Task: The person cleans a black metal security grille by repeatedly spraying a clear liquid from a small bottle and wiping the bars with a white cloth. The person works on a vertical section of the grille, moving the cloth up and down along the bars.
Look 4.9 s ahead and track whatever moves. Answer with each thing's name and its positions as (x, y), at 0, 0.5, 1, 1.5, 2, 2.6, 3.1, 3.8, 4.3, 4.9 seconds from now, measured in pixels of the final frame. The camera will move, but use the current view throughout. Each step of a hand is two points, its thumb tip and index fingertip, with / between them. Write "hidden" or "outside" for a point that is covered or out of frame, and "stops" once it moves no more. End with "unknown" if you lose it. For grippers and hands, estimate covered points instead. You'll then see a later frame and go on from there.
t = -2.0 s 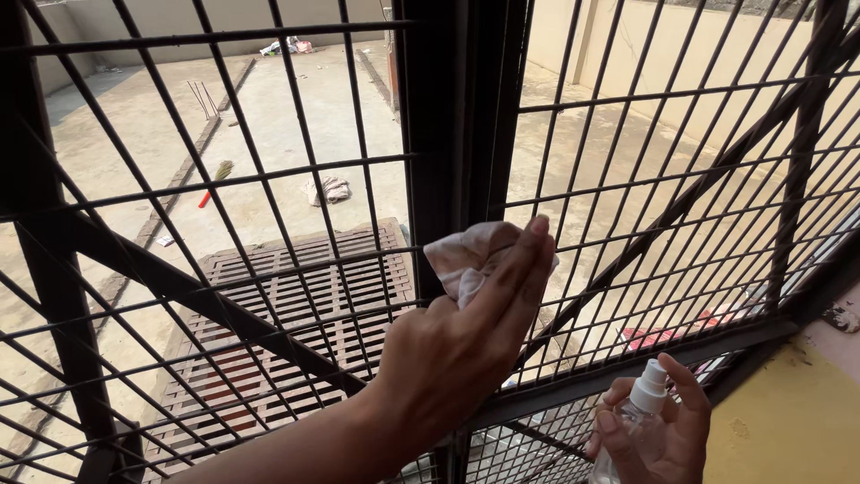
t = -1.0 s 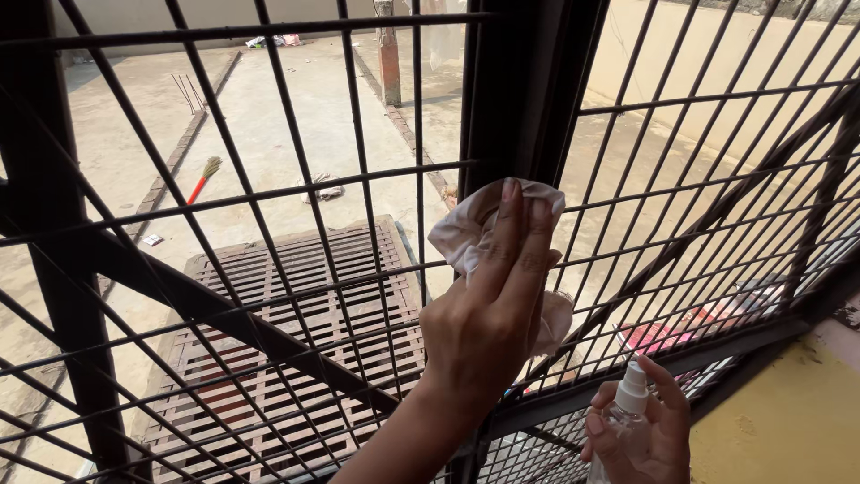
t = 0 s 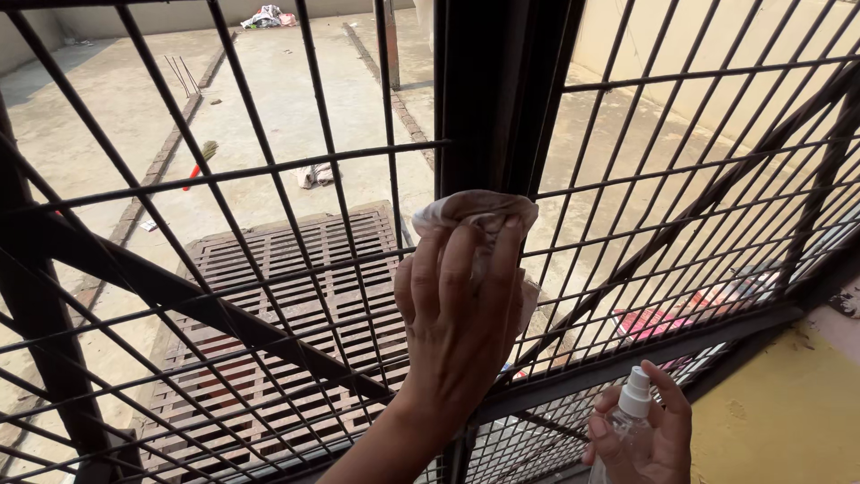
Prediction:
white cloth: (478, 231) (490, 224) (517, 168) (516, 259) (505, 195) (515, 244) (525, 257) (517, 256) (522, 325) (479, 343)
small clear spray bottle: (625, 430) (615, 428) (628, 436) (613, 393) (596, 300) (637, 337) (654, 365) (669, 364) stops
left hand: (520, 276)/(513, 230) (494, 312)/(510, 241) (510, 241)/(532, 199) (515, 314)/(538, 270) (487, 263)/(493, 204) (522, 287)/(511, 225) (519, 291)/(518, 240) (522, 306)/(504, 260) (542, 362)/(527, 330) (476, 358)/(471, 326)
right hand: (596, 419)/(646, 366) (589, 418)/(634, 366) (599, 424)/(648, 375) (581, 381)/(649, 305) (549, 285)/(605, 203) (596, 327)/(669, 240) (619, 350)/(702, 267) (635, 354)/(723, 275) (632, 352)/(714, 276) (636, 353)/(714, 278)

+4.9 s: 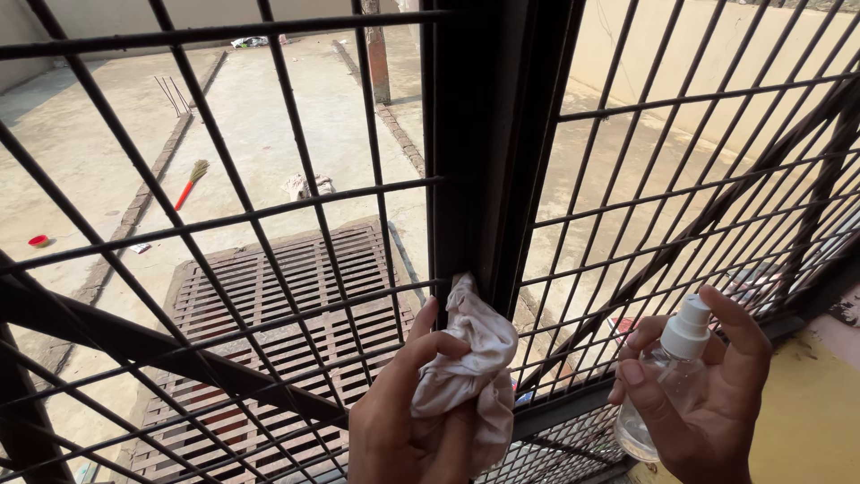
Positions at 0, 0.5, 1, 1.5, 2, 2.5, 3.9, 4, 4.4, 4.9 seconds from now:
white cloth: (470, 366) (499, 335) (525, 334) (446, 313) (481, 239) (447, 264) (460, 291) (451, 289) (474, 168) (521, 231)
small clear spray bottle: (664, 379) (634, 356) (622, 351) (635, 353) (662, 358) (502, 440) hidden hidden (470, 437) (586, 440)
left hand: (468, 381)/(462, 348) (489, 352)/(477, 309) (537, 372)/(518, 334) (458, 332)/(436, 298) (477, 250)/(471, 211) (443, 271)/(448, 215) (450, 288)/(441, 223) (436, 283)/(430, 215) (458, 233)/(432, 169) (525, 310)/(498, 260)
right hand: (631, 369)/(706, 291) (597, 351)/(667, 269) (587, 343)/(658, 262) (600, 345)/(673, 265) (626, 348)/(702, 272) (463, 439)/(488, 372) (411, 382)/(416, 341) (403, 373)/(417, 313) (427, 416)/(471, 372) (549, 419)/(630, 370)

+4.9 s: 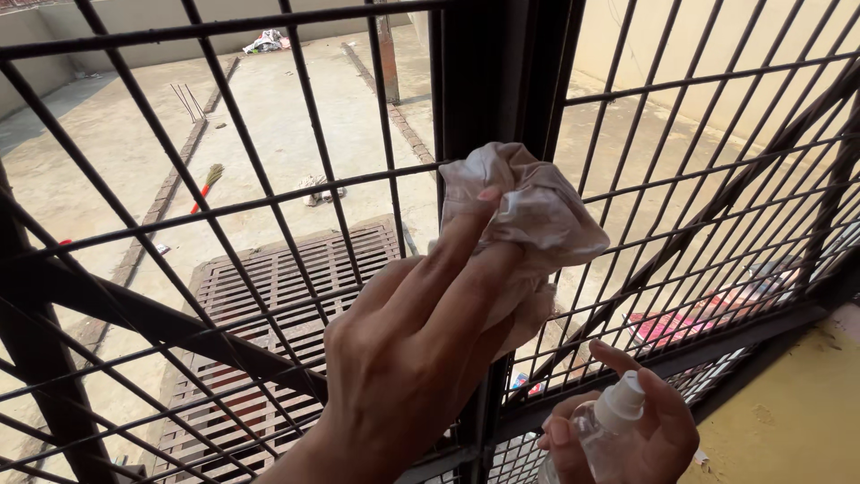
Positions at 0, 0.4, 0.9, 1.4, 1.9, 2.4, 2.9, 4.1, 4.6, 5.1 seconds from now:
white cloth: (524, 226) (499, 348) (480, 350) (499, 332) (494, 362) (495, 362) (490, 361) (487, 312) (514, 363) (531, 342)
small clear spray bottle: (598, 436) (611, 443) (616, 450) (588, 435) (579, 427) (591, 420) (587, 406) (564, 369) (583, 402) (618, 412)
left hand: (530, 306)/(500, 256) (504, 361)/(498, 311) (487, 350)/(463, 302) (495, 350)/(480, 289) (497, 361)/(476, 304) (503, 366)/(475, 306) (501, 369)/(474, 312) (484, 331)/(466, 268) (518, 384)/(495, 316) (575, 342)/(517, 279)
right hand: (559, 415)/(641, 364) (574, 423)/(649, 377) (578, 428)/(659, 380) (554, 418)/(624, 361) (550, 409)/(611, 354) (561, 407)/(620, 351) (556, 397)/(610, 337) (531, 376)/(569, 300) (557, 402)/(602, 335) (588, 410)/(632, 352)

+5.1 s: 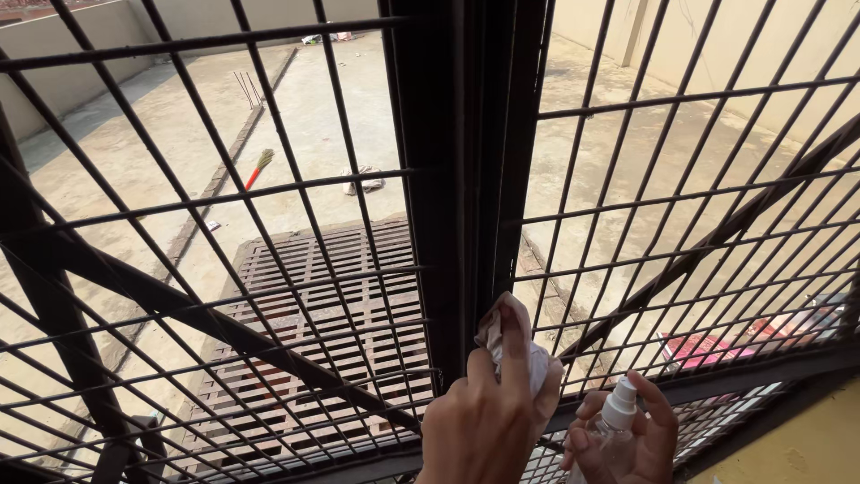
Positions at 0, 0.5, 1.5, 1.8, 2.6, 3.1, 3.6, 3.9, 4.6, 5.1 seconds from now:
white cloth: (513, 350) (515, 354) (473, 347) (472, 338) (477, 292) (482, 297) (486, 282) (475, 278) (494, 249) (497, 342)
small clear spray bottle: (607, 436) (612, 449) (609, 460) (568, 367) (598, 296) (613, 283) (605, 286) (613, 279) (593, 290) (597, 299)
left hand: (559, 355)/(505, 285) (545, 356)/(474, 285) (468, 362)/(460, 301) (482, 359)/(465, 295) (523, 306)/(477, 238) (528, 327)/(480, 237) (498, 310)/(465, 228) (525, 310)/(473, 221) (517, 287)/(474, 203) (510, 356)/(469, 291)
right hand: (577, 429)/(630, 375) (580, 443)/(633, 388) (573, 450)/(635, 399) (529, 361)/(559, 296) (549, 304)/(580, 203) (561, 288)/(601, 190) (559, 290)/(594, 199) (560, 281)/(600, 193) (543, 287)/(582, 202) (550, 303)/(588, 216)

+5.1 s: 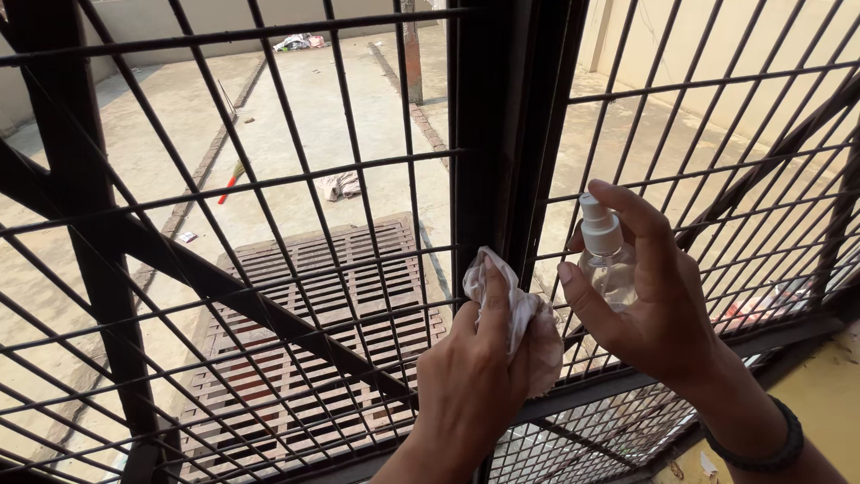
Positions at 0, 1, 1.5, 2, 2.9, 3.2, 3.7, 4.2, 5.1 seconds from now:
white cloth: (513, 315) (501, 342) (503, 370) (489, 334) (489, 305) (493, 322) (497, 333) (495, 353) (498, 349)
small clear spray bottle: (609, 263) (578, 315) (574, 326) (584, 328) (584, 305) (577, 303) (584, 319) (565, 331) (582, 349)
left hand: (526, 326)/(485, 270) (508, 352)/(479, 287) (524, 373)/(483, 310) (506, 345)/(482, 302) (515, 326)/(486, 277) (525, 328)/(489, 297) (524, 341)/(489, 301) (512, 361)/(484, 326) (518, 371)/(505, 332)
right hand: (565, 272)/(599, 190) (549, 326)/(559, 263) (550, 337)/(552, 276) (557, 341)/(562, 281) (557, 320)/(555, 257) (552, 316)/(551, 255) (559, 338)/(561, 275) (550, 349)/(535, 287) (563, 368)/(552, 302)

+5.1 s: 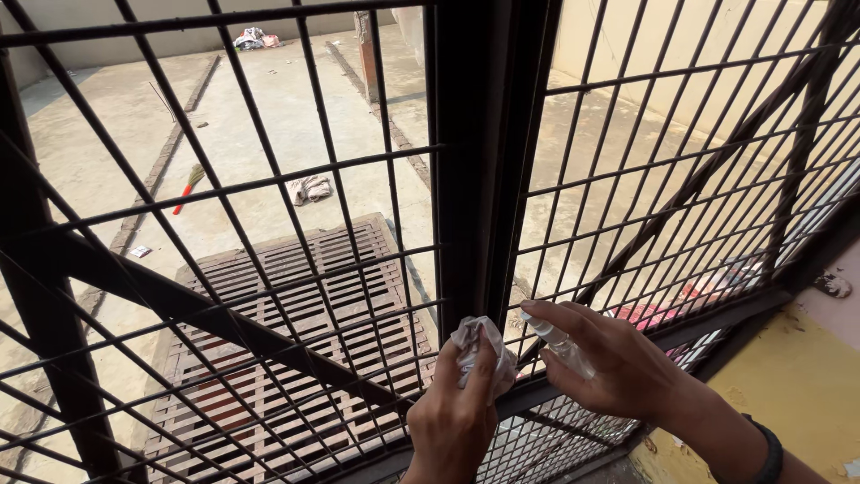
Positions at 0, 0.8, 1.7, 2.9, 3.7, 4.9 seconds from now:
white cloth: (481, 352) (477, 342) (479, 331) (485, 312) (513, 256) (497, 260)
small clear spray bottle: (564, 347) (547, 330) (588, 330) (605, 313) (620, 303) (631, 264)
left hand: (502, 373)/(487, 335) (496, 364)/(486, 329) (510, 355)/(472, 316) (504, 323)/(503, 273) (504, 295)/(516, 247) (504, 268)/(499, 242)
right hand: (547, 367)/(532, 303) (530, 351)/(517, 291) (566, 347)/(559, 287) (569, 330)/(577, 261) (589, 322)/(601, 254) (584, 270)/(625, 192)

